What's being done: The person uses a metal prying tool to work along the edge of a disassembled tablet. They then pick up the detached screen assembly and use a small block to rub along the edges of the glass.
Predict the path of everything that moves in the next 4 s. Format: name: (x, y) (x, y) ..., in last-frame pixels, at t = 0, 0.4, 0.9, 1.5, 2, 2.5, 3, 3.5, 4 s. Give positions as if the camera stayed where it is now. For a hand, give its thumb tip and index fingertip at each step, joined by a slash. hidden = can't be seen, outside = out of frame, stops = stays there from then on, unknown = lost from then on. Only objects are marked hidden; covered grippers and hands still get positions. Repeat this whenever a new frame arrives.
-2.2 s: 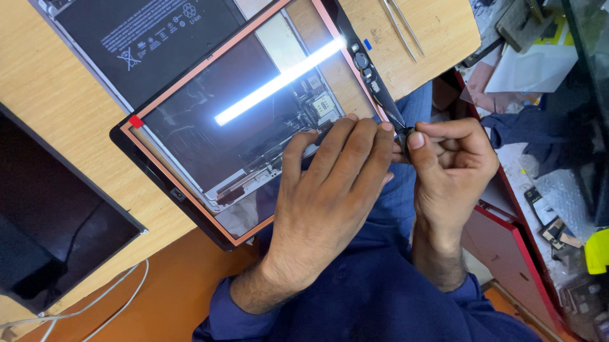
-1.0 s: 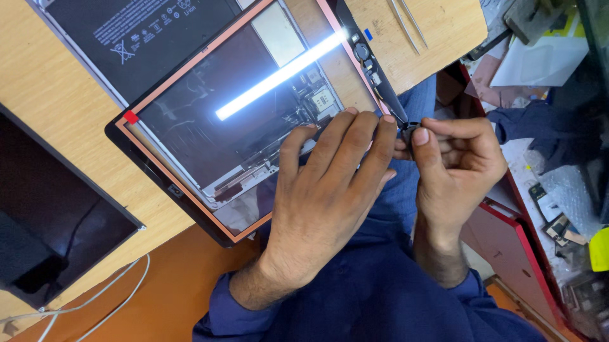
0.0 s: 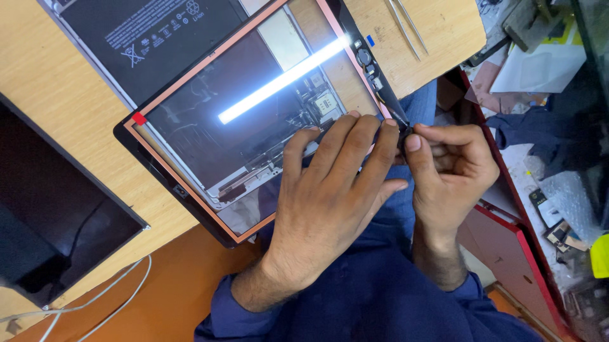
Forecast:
black-framed tablet touchscreen glass: (268, 123) (270, 118) (269, 115) (273, 118) (283, 111) (275, 113) (264, 113) (268, 111) (263, 110)
small flat dark gray block: (406, 141) (409, 139) (476, 153) (452, 27) stops
left hand: (401, 187)/(387, 127) (396, 156)/(392, 128) (394, 162)/(392, 151) (381, 183)/(386, 171) (391, 182)/(399, 173) (368, 209)/(377, 202) (324, 231)/(331, 223) (330, 229)/(321, 227) (336, 202)/(326, 202)
right hand: (416, 135)/(425, 136) (411, 139)/(420, 136) (484, 138)/(495, 138) (436, 121)/(443, 109) (384, 140)/(407, 131) (380, 145)/(397, 140) (379, 144)/(376, 137) (355, 153)/(361, 134) (344, 161)/(352, 138)

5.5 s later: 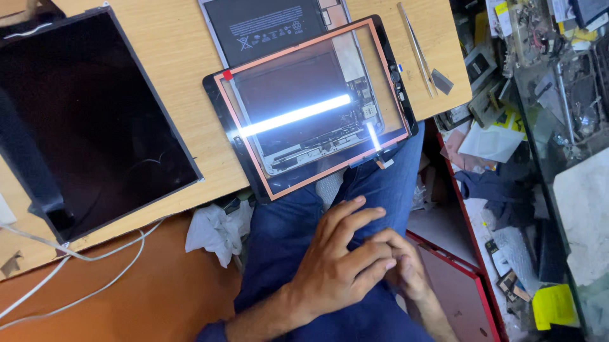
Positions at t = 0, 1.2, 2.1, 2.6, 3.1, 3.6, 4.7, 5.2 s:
black-framed tablet touchscreen glass: (314, 105) (303, 112) (295, 117) (292, 117) (290, 112) (289, 113) (289, 113) (293, 110)
small flat dark gray block: (442, 82) (441, 81) (415, 165) (394, 161) (381, 158) (377, 159) (375, 163) (442, 125)
left hand: (388, 265)/(380, 255) (367, 203)/(371, 192) (358, 178)/(362, 160) (357, 171)/(355, 155) (371, 171)/(353, 155) (358, 164)/(353, 157) (362, 165)/(361, 152) (354, 170)/(357, 165)
right hand: (408, 253)/(379, 244) (456, 104)/(459, 90) (421, 166)/(420, 163) (393, 160)/(399, 151) (385, 157)/(393, 150) (382, 158)/(389, 152) (379, 163)/(387, 161) (445, 125)/(459, 127)

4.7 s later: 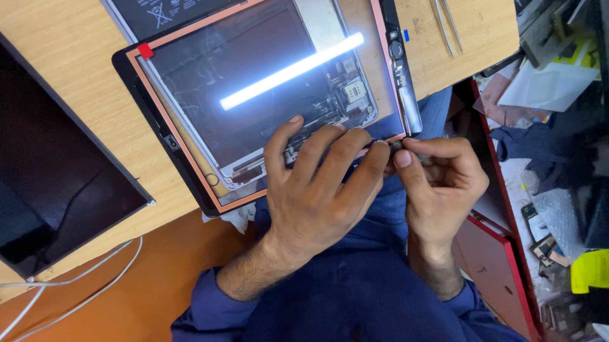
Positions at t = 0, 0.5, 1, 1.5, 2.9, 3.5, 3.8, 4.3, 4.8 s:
black-framed tablet touchscreen glass: (279, 92) (281, 93) (292, 98) (292, 98) (400, 91) (484, 224) (421, 271) (375, 247) (327, 234)
small flat dark gray block: (397, 148) (506, 100) hidden hidden hidden hidden hidden hidden hidden
left hand: (379, 161)/(378, 147) (367, 173)/(370, 172) (243, 248)/(231, 246) (253, 215)/(250, 206) (278, 209)/(279, 198) (307, 210)/(314, 197) (304, 199)/(338, 197) (323, 216)/(332, 211) (294, 196)/(297, 199)
right hand: (402, 151)/(413, 148) (502, 98)/(522, 100) outside (491, 128)/(479, 122) (486, 141)/(457, 119) outside/(569, 202) (498, 231)/(469, 242) (398, 209)/(385, 218) (340, 195)/(341, 207)

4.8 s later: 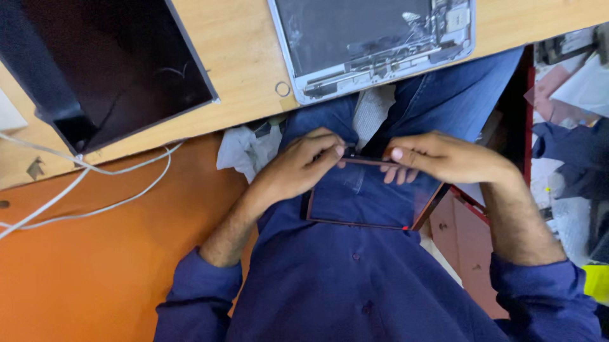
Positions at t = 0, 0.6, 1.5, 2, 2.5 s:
black-framed tablet touchscreen glass: (369, 192) (519, 193) outside hidden hidden
right hand: (390, 154)/(384, 171) outside/(564, 95) unknown

